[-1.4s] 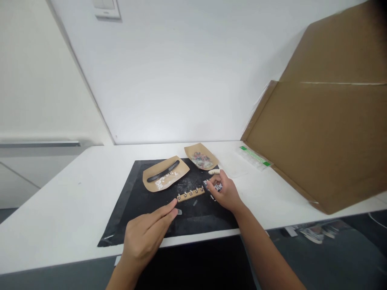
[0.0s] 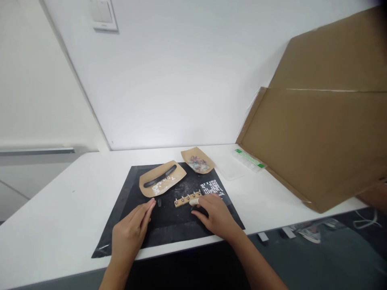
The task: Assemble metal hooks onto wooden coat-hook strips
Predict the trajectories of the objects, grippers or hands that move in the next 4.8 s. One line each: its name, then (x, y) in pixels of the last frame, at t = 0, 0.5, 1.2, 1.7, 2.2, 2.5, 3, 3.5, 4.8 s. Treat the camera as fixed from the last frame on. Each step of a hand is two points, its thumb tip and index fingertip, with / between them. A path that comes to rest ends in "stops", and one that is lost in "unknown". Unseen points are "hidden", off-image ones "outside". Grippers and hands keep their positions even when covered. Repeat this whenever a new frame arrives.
left hand: (152, 210)/(155, 201) (153, 212)/(156, 206) (192, 217)/(197, 210) (195, 218)/(197, 216) (193, 218)/(194, 216) (193, 219)/(194, 218) (195, 221)/(195, 222) (195, 221)/(196, 221) (175, 206)/(178, 201)
right hand: (195, 211)/(196, 210) (196, 209)/(200, 211) (197, 207)/(204, 206) (196, 213)/(202, 209) (197, 220)/(199, 208) (196, 222)/(196, 215) (195, 218)/(196, 216) (195, 218)/(193, 214) (195, 214)/(197, 215)

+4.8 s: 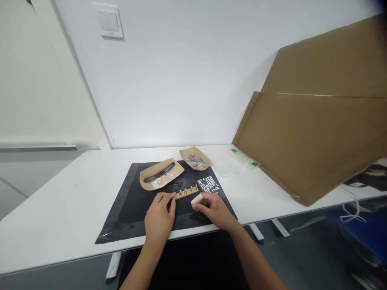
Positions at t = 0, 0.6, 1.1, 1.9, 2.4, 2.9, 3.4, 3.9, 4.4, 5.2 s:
left hand: (174, 198)/(176, 194) (174, 197)/(174, 197) (169, 200)/(173, 196) (177, 204)/(175, 211) (168, 200)/(172, 193) (158, 201)/(151, 183) (123, 208)/(129, 188) (112, 217)/(118, 192) (113, 214)/(121, 192) (170, 203)/(170, 197)
right hand: (192, 205)/(193, 206) (192, 205)/(194, 207) (193, 205)/(195, 208) (193, 206)/(195, 208) (192, 206)/(195, 208) (193, 207)/(196, 209) (236, 182)/(225, 180) (239, 185)/(231, 180) (238, 185)/(231, 182) (197, 214)/(193, 193)

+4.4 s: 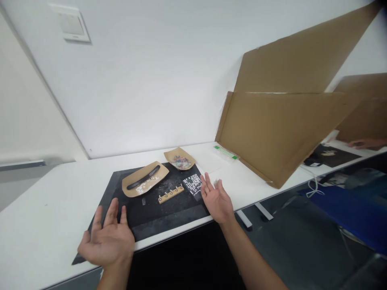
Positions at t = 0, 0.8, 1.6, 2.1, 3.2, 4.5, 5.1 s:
left hand: (91, 228)/(101, 204) (155, 206)/(155, 200) (158, 207)/(159, 200) (134, 204)/(137, 195) (131, 205)/(125, 197) (147, 174)/(143, 179) (147, 179)/(146, 177)
right hand: (219, 178)/(212, 176) (182, 212)/(177, 192) (168, 216)/(162, 197) (190, 185)/(188, 187) (186, 190)/(184, 194) (165, 214)/(172, 215) (164, 156)/(167, 161)

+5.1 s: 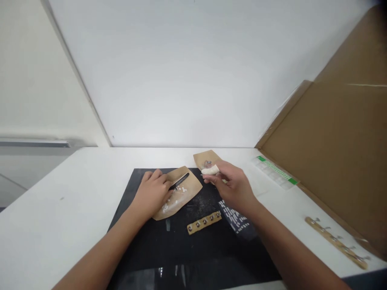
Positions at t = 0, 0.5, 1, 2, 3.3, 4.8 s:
black curved nail file: (170, 188) (179, 185) (185, 190) (182, 193) (171, 190) (169, 192)
left hand: (172, 190)/(171, 187) (176, 189)/(176, 188) (185, 191)/(188, 199) (184, 191)/(185, 207) (176, 185)/(180, 178) (206, 258)/(198, 248)
right hand: (206, 174)/(209, 182) (197, 185)/(206, 193) (199, 182)/(205, 192) (193, 183)/(196, 194) (197, 181)/(202, 186) (202, 276)/(205, 260)

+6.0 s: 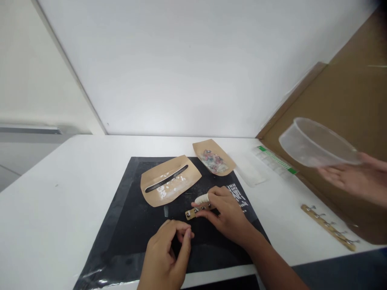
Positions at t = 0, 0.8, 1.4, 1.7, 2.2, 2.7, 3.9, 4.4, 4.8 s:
left hand: (190, 233)/(192, 237) (189, 232)/(191, 232) (149, 220)/(161, 203) (114, 230)/(136, 201) (95, 245)/(125, 206) (95, 245)/(126, 205) (216, 259)/(212, 237) (226, 258)/(218, 245) (223, 249)/(213, 240)
right hand: (197, 212)/(200, 206) (260, 181)/(242, 178) (256, 182)/(252, 177) (248, 197)/(249, 186) (249, 216)/(235, 198) (242, 214)/(234, 198) (225, 240)/(218, 239) (224, 247)/(221, 240) (224, 240)/(225, 231)

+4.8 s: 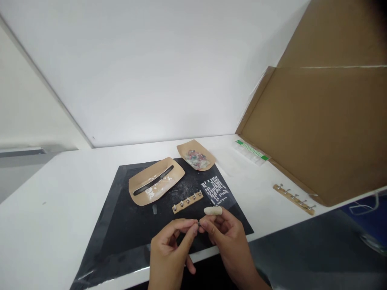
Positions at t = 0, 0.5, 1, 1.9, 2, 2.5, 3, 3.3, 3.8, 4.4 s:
left hand: (200, 226)/(196, 223) (199, 222)/(194, 224) (196, 220)/(194, 219) (179, 217)/(182, 215) (179, 217)/(181, 215) (178, 217)/(180, 216) (178, 217)/(180, 215) (177, 216)/(180, 215) (173, 216)/(178, 217) (172, 218)/(177, 218)
right hand: (201, 219)/(205, 214) (197, 226)/(197, 219) (198, 220)/(199, 218) (197, 196)/(197, 194) (197, 196)/(197, 194) (197, 197)/(199, 196) (198, 195)/(198, 192) (230, 167)/(224, 176) (235, 163)/(225, 172) (220, 173)/(220, 174)

